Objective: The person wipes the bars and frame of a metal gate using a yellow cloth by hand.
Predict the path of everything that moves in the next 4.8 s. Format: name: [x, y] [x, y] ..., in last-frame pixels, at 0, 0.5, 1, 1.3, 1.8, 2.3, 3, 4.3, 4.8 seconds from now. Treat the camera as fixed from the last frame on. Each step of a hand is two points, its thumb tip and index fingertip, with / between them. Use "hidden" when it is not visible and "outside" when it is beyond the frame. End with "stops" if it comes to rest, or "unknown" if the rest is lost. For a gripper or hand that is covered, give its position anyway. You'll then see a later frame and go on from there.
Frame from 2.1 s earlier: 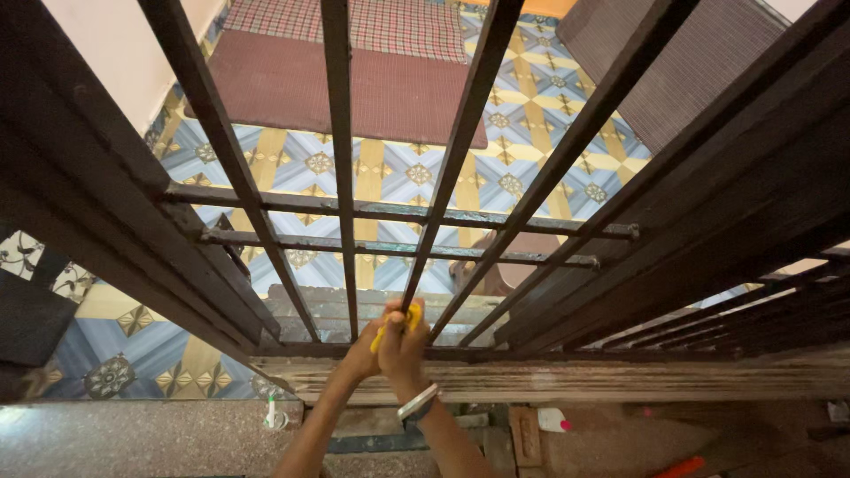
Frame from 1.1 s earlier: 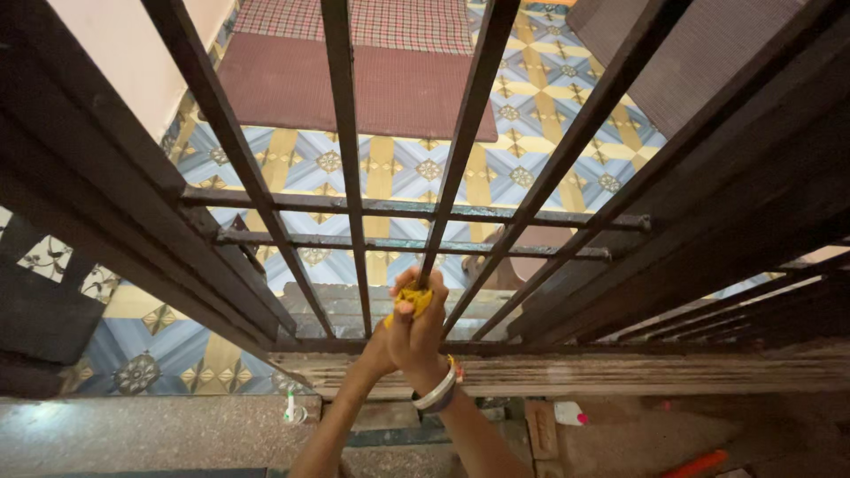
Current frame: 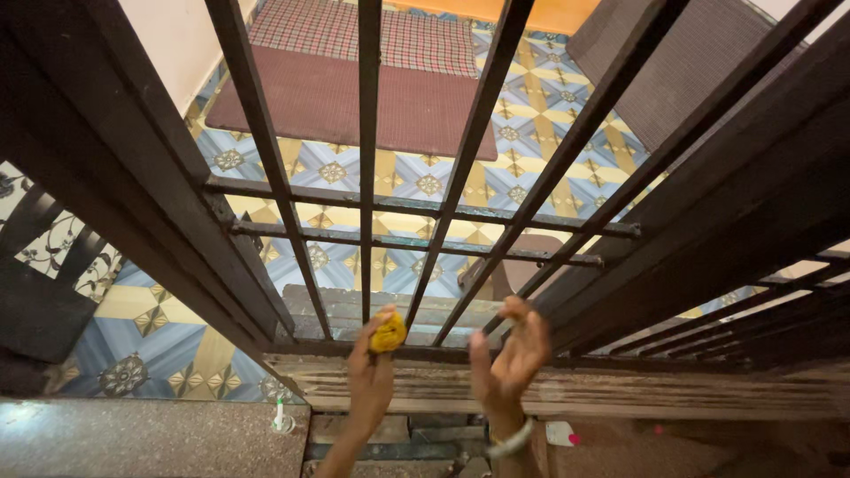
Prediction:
yellow cloth: [388, 333] [417, 292] [413, 312] [430, 271] [414, 308] [412, 317] [427, 288] [391, 313] [414, 305]
left hand: [386, 344]/[387, 317] [419, 306]/[423, 270] [400, 304]/[427, 304] [416, 265]/[447, 262] [409, 312]/[423, 300] [409, 318]/[421, 308] [418, 295]/[432, 271] [389, 318]/[376, 300] [414, 304]/[406, 288]
right hand: [479, 333]/[536, 313] [485, 296]/[481, 306] [488, 300]/[486, 310] [486, 303]/[502, 311] [485, 300]/[483, 312] [488, 301]/[496, 312] [488, 305]/[508, 314] [488, 305]/[518, 310] [483, 306]/[493, 308]

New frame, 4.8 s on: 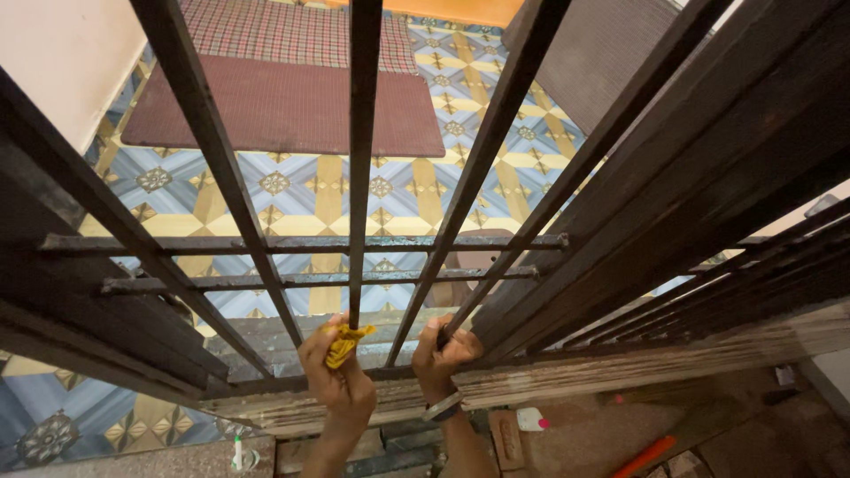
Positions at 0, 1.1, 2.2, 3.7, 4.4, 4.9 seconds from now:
yellow cloth: [344, 345] [349, 326] [348, 317] [346, 366] [342, 356] [309, 383]
left hand: [345, 343]/[332, 329] [344, 332]/[360, 309] [340, 328]/[365, 311] [337, 391]/[345, 355] [335, 381]/[338, 347] [304, 394]/[295, 372]
right hand: [430, 321]/[439, 324] [434, 324]/[460, 327] [431, 319]/[430, 329] [435, 324]/[460, 326] stops

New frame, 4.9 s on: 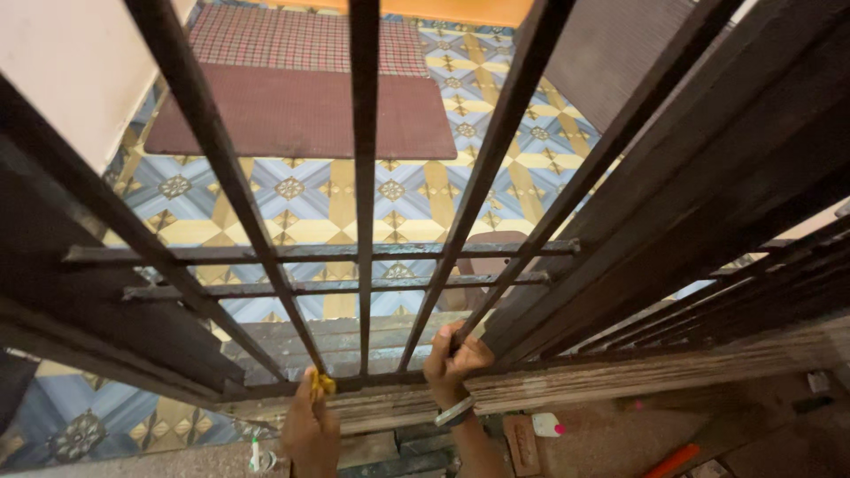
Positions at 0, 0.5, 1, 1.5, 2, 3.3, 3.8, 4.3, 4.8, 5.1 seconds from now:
yellow cloth: [321, 384] [290, 303] [312, 347] [323, 364] [304, 314] [323, 346] [320, 339] [334, 362] [333, 366] [331, 355]
left hand: [316, 394]/[308, 372] [281, 323]/[275, 295] [308, 369]/[296, 347] [318, 385]/[309, 362] [279, 340]/[271, 325] [353, 342]/[340, 339] [352, 330]/[335, 331] [351, 356]/[334, 348] [335, 365]/[326, 349] [335, 366]/[335, 347]
right hand: [445, 330]/[472, 333] [446, 333]/[471, 336] [444, 330]/[469, 335] [447, 332]/[473, 336] [441, 324]/[439, 341] [451, 330]/[480, 332] [449, 330]/[472, 334] [452, 330]/[482, 332] [452, 330]/[480, 332] [449, 325]/[476, 327]

